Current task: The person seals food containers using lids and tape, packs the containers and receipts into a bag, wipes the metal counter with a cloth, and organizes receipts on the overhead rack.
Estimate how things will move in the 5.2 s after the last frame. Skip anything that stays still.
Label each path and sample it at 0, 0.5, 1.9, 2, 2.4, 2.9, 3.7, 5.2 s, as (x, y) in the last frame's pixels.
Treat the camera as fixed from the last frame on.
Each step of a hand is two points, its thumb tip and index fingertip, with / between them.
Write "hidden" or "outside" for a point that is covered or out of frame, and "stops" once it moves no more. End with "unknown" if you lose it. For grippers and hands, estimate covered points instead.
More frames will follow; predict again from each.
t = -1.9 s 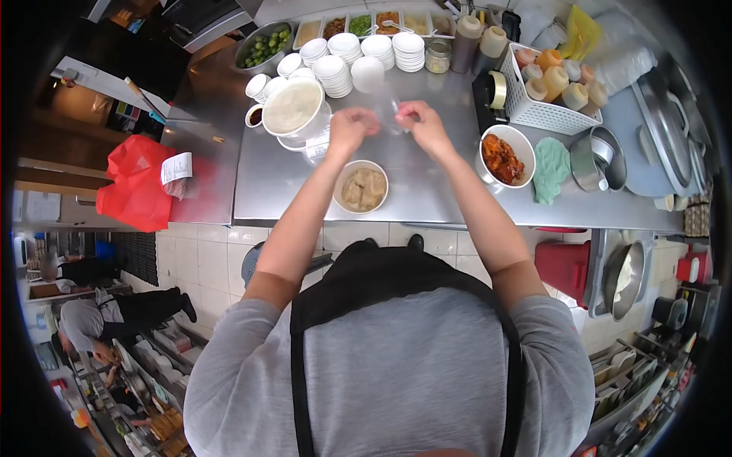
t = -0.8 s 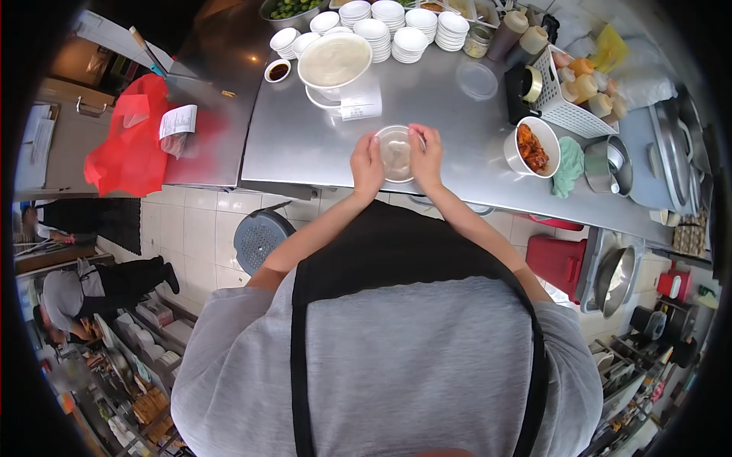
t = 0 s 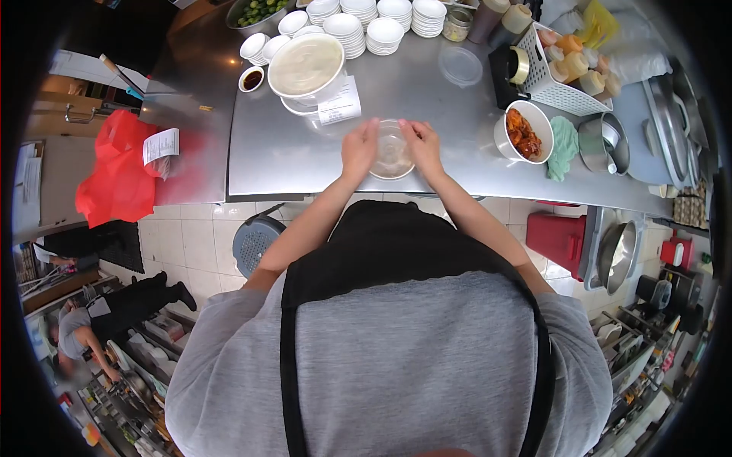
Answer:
small white dumpling bowl: (391, 151) (393, 151) (411, 135) (411, 135) (411, 135) (385, 150) (235, 178) (88, 160)
small clear plastic lid: (391, 149) (397, 151) (411, 134) (411, 134) (411, 134) (384, 149) (237, 171) (85, 158)
strip of clear tape: hidden hidden (511, 148) (504, 147) (397, 143) (389, 153) hidden hidden
left hand: (376, 121)/(379, 126) (377, 121)/(375, 118) (510, 99)/(502, 98) (498, 89)/(491, 88) (360, 98)/(357, 97) (361, 139)/(358, 141) (77, 191)/(71, 196) (79, 238)/(73, 238)
right hand: (401, 125)/(402, 127) (432, 118)/(438, 112) (519, 183)/(512, 183) (515, 177)/(508, 180) (433, 182)/(442, 187) (411, 160)/(408, 149) (268, 153)/(264, 143) (83, 152)/(89, 143)

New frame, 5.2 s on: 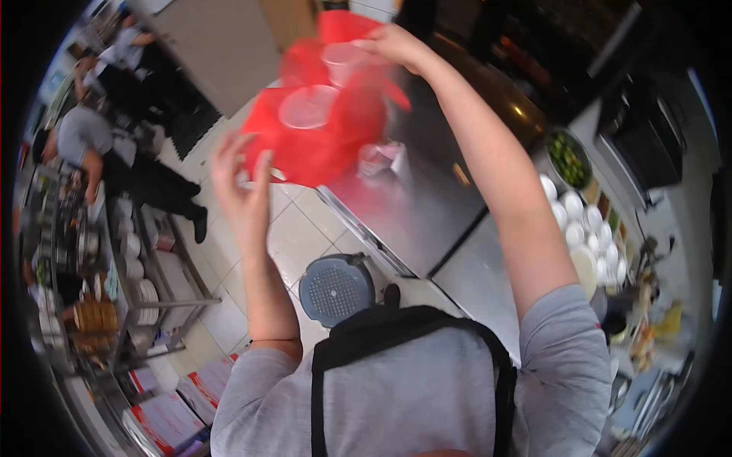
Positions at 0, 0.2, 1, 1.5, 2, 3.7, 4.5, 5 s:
white bowl of red glazed meat: (602, 375) (602, 375) (602, 375) (580, 364) (570, 339) (586, 347) (597, 355) (591, 349)
large clear plastic lid: hidden hidden hidden hidden hidden hidden (589, 372) (593, 348)
left hand: (266, 152)/(253, 136) (321, 165)/(310, 144) (615, 388)/(618, 386) (591, 362)/(592, 356) (570, 326)/(572, 319) (575, 337)/(576, 328) (586, 349)/(578, 335) (592, 333)/(590, 324)
right hand: (355, 50)/(364, 51) (502, 118)/(496, 93) (600, 393)/(598, 393) (583, 381)/(587, 375) (672, 378)/(677, 374) unknown

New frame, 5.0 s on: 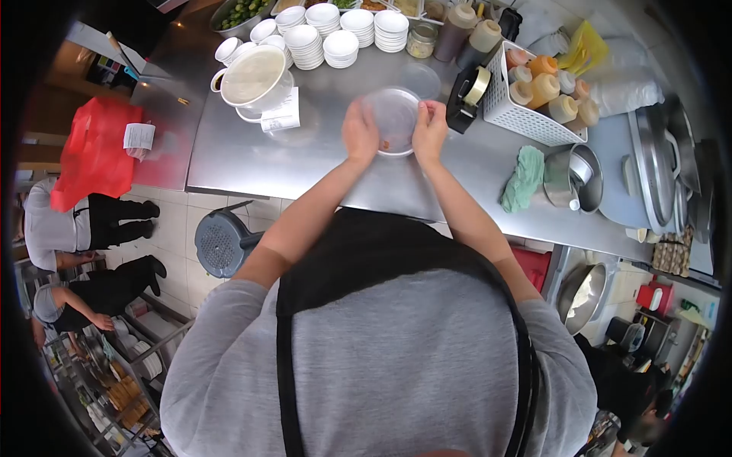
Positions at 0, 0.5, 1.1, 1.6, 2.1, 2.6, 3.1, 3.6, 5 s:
white bowl of red glazed meat: (395, 123) (388, 137) (387, 132) (387, 132) (387, 132) (389, 135) (387, 135) (356, 155) (230, 148)
large clear plastic lid: (393, 119) (388, 134) (387, 129) (387, 129) (387, 129) (389, 133) (387, 132) (357, 153) (220, 145)
green cloth: (523, 178) (523, 178) (523, 178) (523, 178) (523, 178) (523, 178) (523, 178) (513, 187) (380, 106)
strip of clear tape: hidden hidden (472, 114) (452, 174) (416, 148) (389, 136) hidden hidden hidden
left hand: (366, 104)/(361, 96) (372, 101)/(368, 112) (466, 126)/(471, 128) (471, 113)/(466, 120) (412, 69)/(407, 69) (366, 116)/(369, 119) (341, 131)/(343, 140) (331, 175)/(325, 171) (296, 311)/(298, 313)
right hand: (422, 103)/(426, 103) (408, 107)/(410, 112) (478, 106)/(477, 108) (433, 229)/(429, 227) (429, 208)/(430, 209) (402, 166)/(413, 150) (451, 157)/(453, 154) (525, 183)/(522, 176) (319, 174)/(317, 175)

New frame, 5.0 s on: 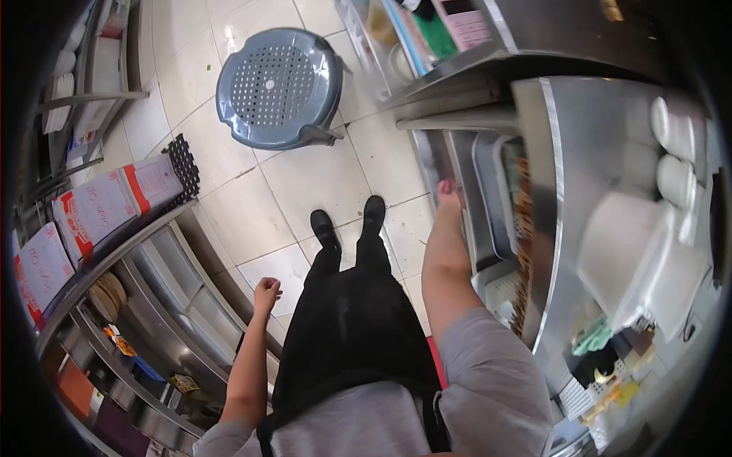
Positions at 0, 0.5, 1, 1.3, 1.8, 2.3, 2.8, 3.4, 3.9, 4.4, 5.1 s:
red carrier bag: hidden (437, 176) (423, 176) (425, 180) (407, 215) (401, 445) (574, 447) (590, 408) (569, 418) outside (516, 379)
clear plastic drawer of red bags: (432, 171) (431, 186) (424, 192) stops
left hand: (278, 282)/(277, 282) (282, 289)/(281, 289) (289, 284)/(290, 283) (286, 290)/(287, 290) (346, 308)/(349, 278) outside unknown
right hand: (460, 184)/(456, 180) (407, 193)/(408, 190) (425, 209)/(431, 209) (433, 216)/(434, 212) (367, 263)/(370, 261) outside/(399, 429) outside outside (559, 438)/(562, 437) unknown

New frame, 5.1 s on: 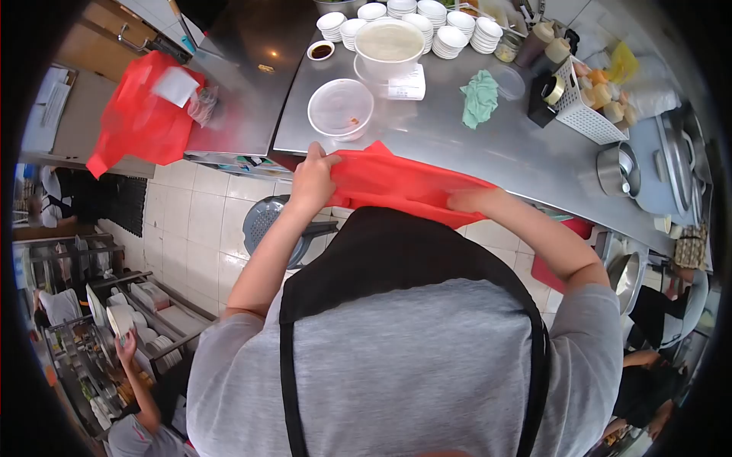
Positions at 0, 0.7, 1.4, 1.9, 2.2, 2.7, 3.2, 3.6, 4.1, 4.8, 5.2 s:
white bowl of red glazed meat: (341, 110) (341, 110) (341, 110) (341, 110) (341, 110) (340, 112) (442, 128) (413, 120) (406, 120) (392, 122) (392, 122)
large clear plastic lid: (341, 107) (341, 107) (341, 107) (341, 107) (341, 107) (339, 110) (442, 127) (412, 118) (406, 119) (393, 121) (393, 121)
red carrier bag: (403, 185) (446, 138) (417, 120) (445, 138) (459, 157) (458, 153) (402, 148) (434, 126) (443, 120) (409, 120) (410, 124)
lidded white tub of pale soup: (389, 43) (387, 43) (463, 118) (459, 131) (470, 148) hidden hidden hidden hidden hidden hidden
lidded white tub with receipt: (384, 75) (384, 75) (384, 75) (384, 75) (384, 75) (384, 75) (384, 75) (384, 75) (386, 72) (388, 68) (403, 32)
left hand: (323, 180)/(337, 159) (411, 163)/(429, 128) (407, 128)/(408, 95) (389, 130)/(407, 91) (396, 192)/(408, 153) (383, 198)/(379, 189) (379, 138)/(378, 138) (386, 85)/(390, 59) (413, 74)/(414, 57) (361, 156)/(366, 144) (347, 129)/(350, 98)
right hand: (447, 215)/(447, 211) (416, 43)/(413, 46) (499, 122)/(491, 104) (507, 141)/(502, 134) (472, 130)/(475, 131) (362, 109)/(363, 107) (472, 120)/(464, 108) (425, 132)/(421, 124) (387, 89)/(381, 93) (409, 58)/(409, 61) (444, 21)/(435, 13)

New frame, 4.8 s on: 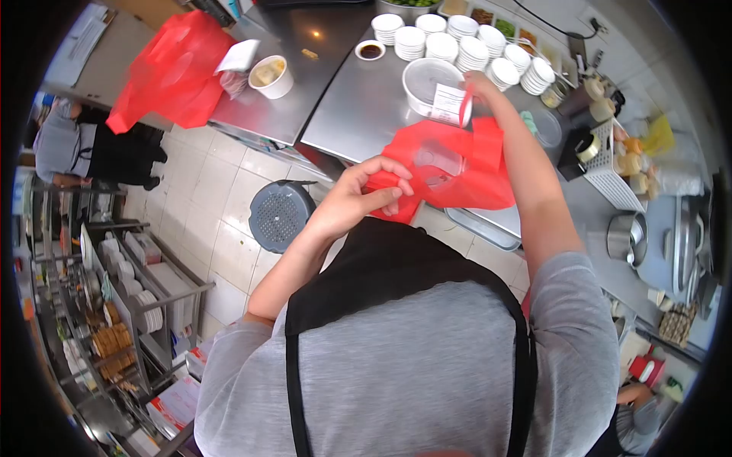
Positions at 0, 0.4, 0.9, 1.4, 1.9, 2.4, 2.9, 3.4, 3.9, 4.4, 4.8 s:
red carrier bag: (455, 166) (454, 169) (444, 168) (458, 168) (452, 151) (445, 152) (369, 71) outside stops
green cloth: (530, 122) (530, 122) (530, 122) (530, 122) (530, 122) (530, 122) (530, 122) (530, 122) (508, 125) (499, 107) (315, 117)
lidded white tub with receipt: (435, 86) (465, 61) (506, 155) (428, 142) (421, 138) hidden hidden hidden hidden hidden hidden
left hand: (399, 190)/(406, 178) (392, 159)/(400, 125) (410, 177)/(419, 108) (403, 129)/(413, 79) (381, 112)/(391, 75) (462, 131)/(461, 127) outside outside outside (247, 70)/(249, 74) (256, 80)/(259, 81)
right hand: (458, 83)/(458, 86) (512, 65)/(503, 52) (544, 150)/(543, 134) (460, 129)/(461, 129) (530, 215)/(538, 203) (501, 148)/(502, 136) (499, 164)/(502, 156) (435, 171)/(444, 160) (495, 146)/(506, 138) (473, 110)/(491, 104) (331, 144)/(328, 133)

